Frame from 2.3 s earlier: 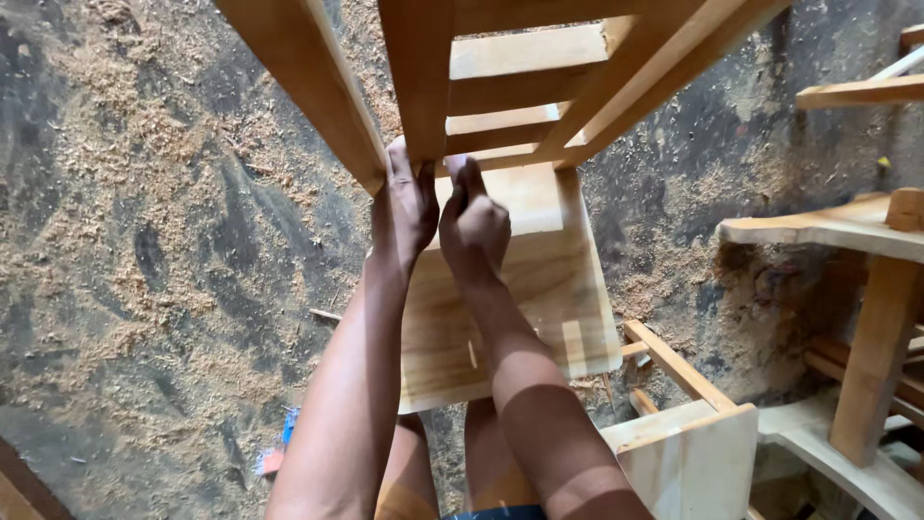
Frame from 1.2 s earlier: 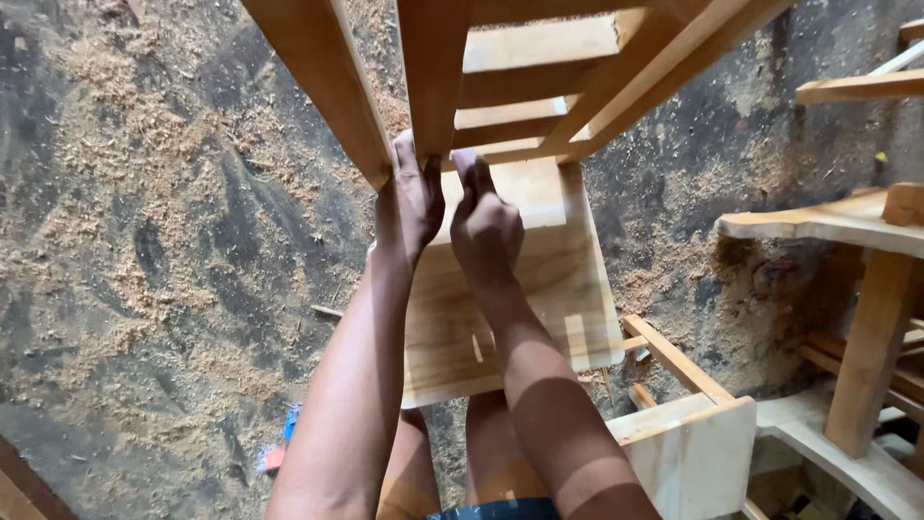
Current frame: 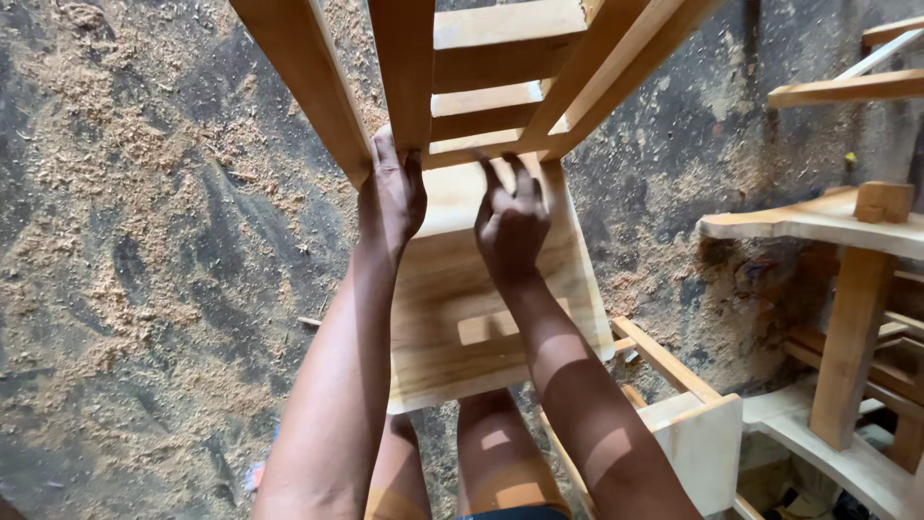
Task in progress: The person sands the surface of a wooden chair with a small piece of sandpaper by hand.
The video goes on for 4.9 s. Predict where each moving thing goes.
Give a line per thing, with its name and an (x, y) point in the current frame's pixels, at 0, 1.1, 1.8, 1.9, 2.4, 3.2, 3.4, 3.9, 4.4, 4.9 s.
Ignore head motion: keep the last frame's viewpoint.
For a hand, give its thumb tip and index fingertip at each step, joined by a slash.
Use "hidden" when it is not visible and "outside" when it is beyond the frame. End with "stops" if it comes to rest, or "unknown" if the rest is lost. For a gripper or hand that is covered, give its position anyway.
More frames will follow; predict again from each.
light wooden chair with slatted back: (462, 156) (471, 173) (466, 168) (466, 161) (457, 172) (464, 161) (464, 161) (478, 159) (496, 157) (526, 162)
small folded reddish sandpaper: hidden hidden hidden (519, 129) (515, 143) (515, 216) (535, 174) (523, 123) hidden hidden
left hand: (413, 152)/(400, 131) (457, 150)/(392, 120) (430, 145)/(398, 134) (429, 138)/(395, 125) (426, 145)/(390, 132) (517, 226)/(516, 188) (535, 203)/(531, 150) (548, 148)/(543, 121) (538, 174)/(544, 129) (521, 208)/(528, 161)
right hand: (493, 183)/(474, 153) (508, 171)/(513, 135) (503, 182)/(510, 139) (502, 187)/(514, 132) (514, 178)/(512, 149) (561, 237)/(573, 202) (875, 117)/(922, 50) unknown

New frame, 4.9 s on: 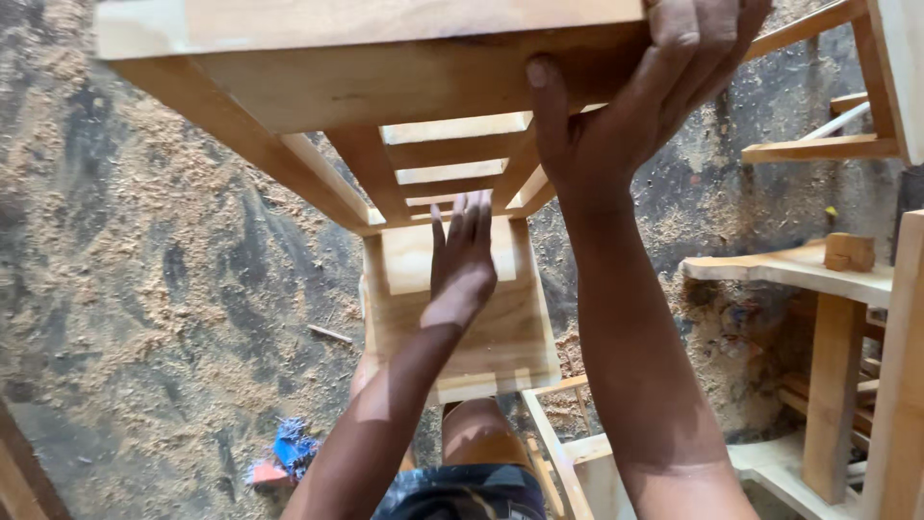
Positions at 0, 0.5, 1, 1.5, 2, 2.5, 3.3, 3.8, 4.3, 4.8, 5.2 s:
light wooden chair with slatted back: (427, 221) (440, 243) (374, 275) (323, 365) (285, 451) (285, 451) (337, 492) (399, 446) (418, 440) (453, 429) (457, 418)
small folded reddish sandpaper: hidden hidden hidden hidden (313, 415) (436, 421) outside outside outside outside outside
left hand: (476, 252)/(484, 215) (312, 358)/(306, 325) (316, 384)/(333, 358) (259, 357)/(267, 338) (314, 430)/(331, 410) (175, 309)/(43, 216) outside outside (412, 476)/(433, 452) (455, 368)/(444, 349) (452, 356)/(433, 359)
right hand: (538, 58)/outside (532, 53)/outside (552, 104)/(663, 31) (482, 236)/(557, 182) (319, 433)/(325, 409) (425, 430)/(432, 422) outside outside outside outside outside

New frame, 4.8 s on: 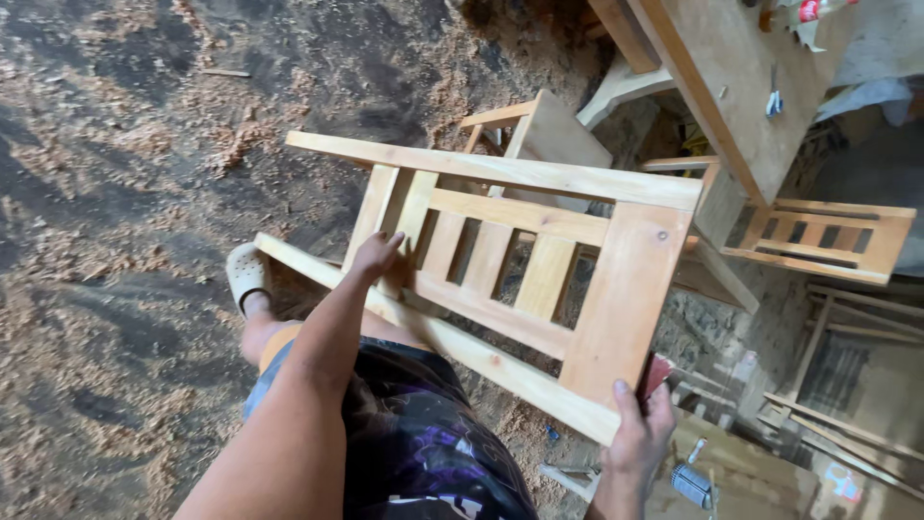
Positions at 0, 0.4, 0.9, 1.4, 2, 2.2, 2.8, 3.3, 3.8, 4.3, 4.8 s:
light wooden chair with slatted back: (411, 224) (400, 207) (395, 206) (408, 195) (405, 249) (415, 253) (406, 252) (388, 277) (392, 276) (393, 272) (401, 272)
small folded reddish sandpaper: (655, 376) (638, 375) (639, 339) (644, 291) (723, 284) (574, 239) (434, 279) (413, 227) (414, 220) stops
left hand: (403, 230)/(384, 232) (389, 223)/(383, 246) (383, 224)/(366, 234) (270, 231)/(253, 234) (329, 288)/(320, 283) (353, 300)/(338, 295) (429, 298)/(401, 271) (433, 272)/(403, 247) (437, 310)/(410, 281) (435, 307)/(411, 275) (441, 268)/(415, 240)
right hand: (621, 383)/(634, 361) (602, 391)/(616, 363) (611, 351)/(619, 330) (634, 304)/(631, 293) (716, 294)/(702, 271) (597, 254)/(579, 236) (445, 280)/(440, 273) (421, 229)/(416, 223) (422, 221)/(415, 216) stops

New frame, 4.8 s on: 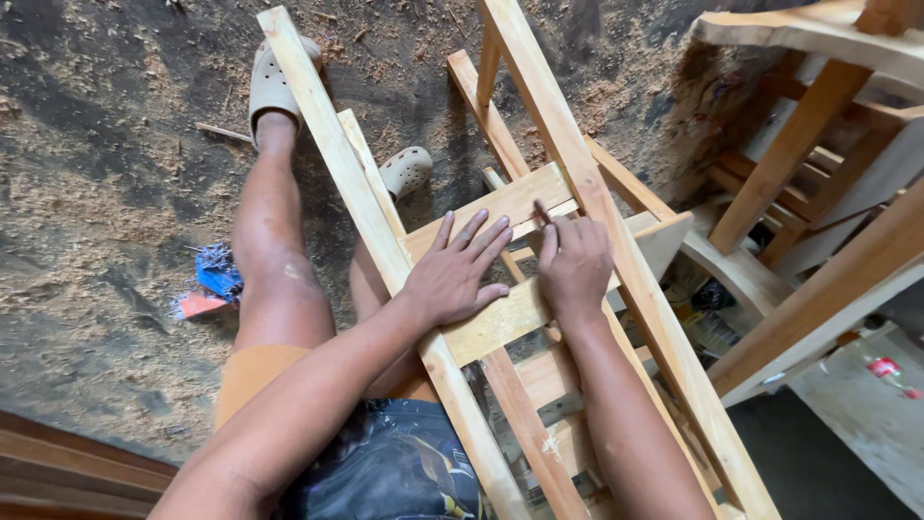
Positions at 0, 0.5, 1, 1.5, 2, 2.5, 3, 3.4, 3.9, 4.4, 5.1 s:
light wooden chair with slatted back: (520, 311) (522, 306) (522, 302) (523, 303) (519, 301) (515, 309) (522, 301) (550, 294) (548, 283) (547, 278) (542, 275)
small folded reddish sandpaper: (541, 214) (548, 178) (547, 181) (541, 153) (544, 153) (554, 186) (543, 172) (562, 212) (556, 198) (551, 189) (568, 193)
left hand: (508, 291)/(507, 229) (493, 254)/(475, 198) (493, 255)/(473, 196) (488, 254)/(473, 195) (487, 253)/(473, 194) (484, 252)/(471, 193) (559, 224)/(539, 159) (594, 240)/(550, 179) (565, 220)/(540, 168) (543, 199)/(539, 166) (562, 211)/(566, 188)
right hand: (550, 228)/(552, 218) (555, 190)/(553, 176) (551, 189)/(549, 171) (546, 170)/(545, 154) (549, 176)/(546, 154) (557, 200)/(559, 180) (557, 216)/(558, 188) (602, 290)/(640, 242) (605, 285)/(639, 238) stops

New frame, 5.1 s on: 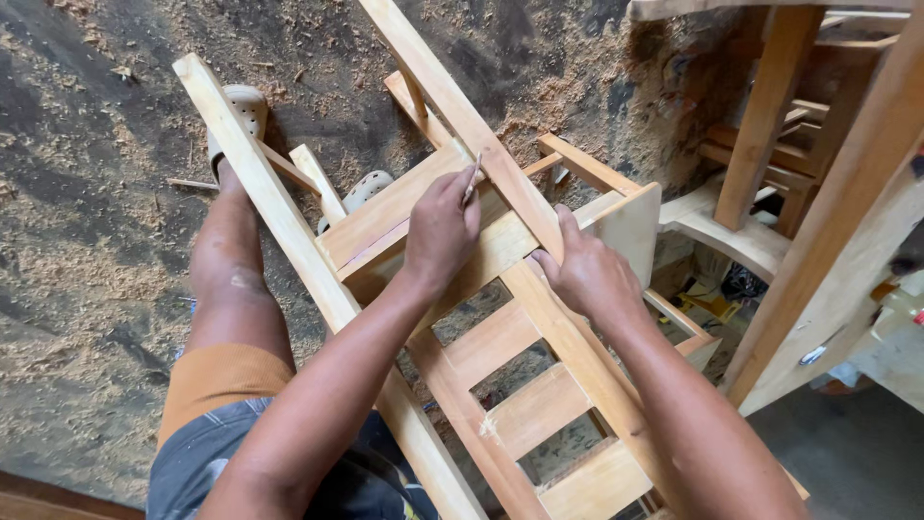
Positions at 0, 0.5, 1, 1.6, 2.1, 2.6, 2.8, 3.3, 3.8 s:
small folded reddish sandpaper: (474, 176) (456, 183) (455, 177) (451, 148) (449, 145) (424, 137) (454, 151) (465, 158) (439, 204)
left hand: (472, 194)/(472, 173) (456, 190)/(461, 186) (460, 200)/(459, 164) (499, 190)/(461, 149) (492, 181)/(462, 144) (468, 181)/(442, 149) (492, 183)/(469, 148) (494, 196)/(470, 156) (439, 218)/(443, 193)

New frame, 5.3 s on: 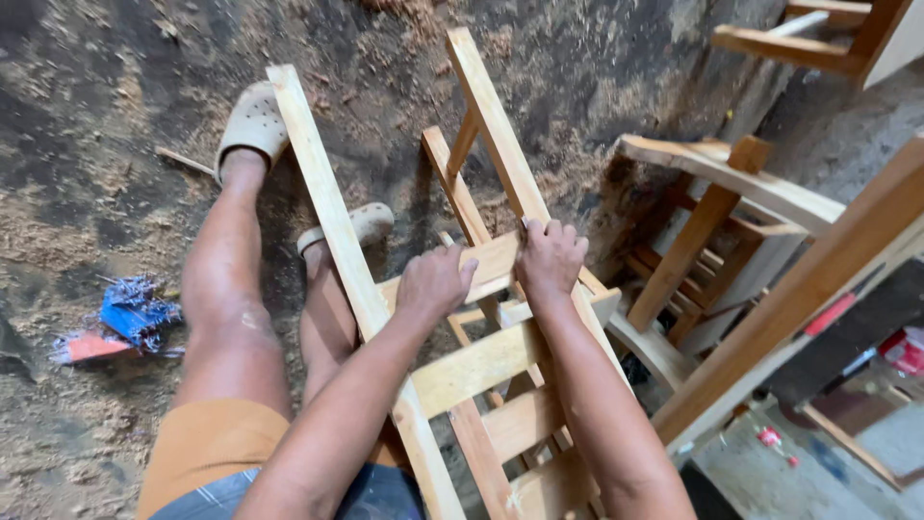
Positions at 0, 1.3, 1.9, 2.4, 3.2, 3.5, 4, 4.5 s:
small folded reddish sandpaper: (523, 228) (522, 255) (518, 230) (515, 208) (514, 207) (522, 234) (516, 219) (522, 228)
right hand: (524, 232)/(534, 234) (523, 246)/(529, 248) (521, 235)/(521, 230) (520, 228)/(518, 222) (519, 223)/(518, 223) (522, 239)/(527, 241) (519, 225)/(519, 232) (521, 236)/(525, 243)

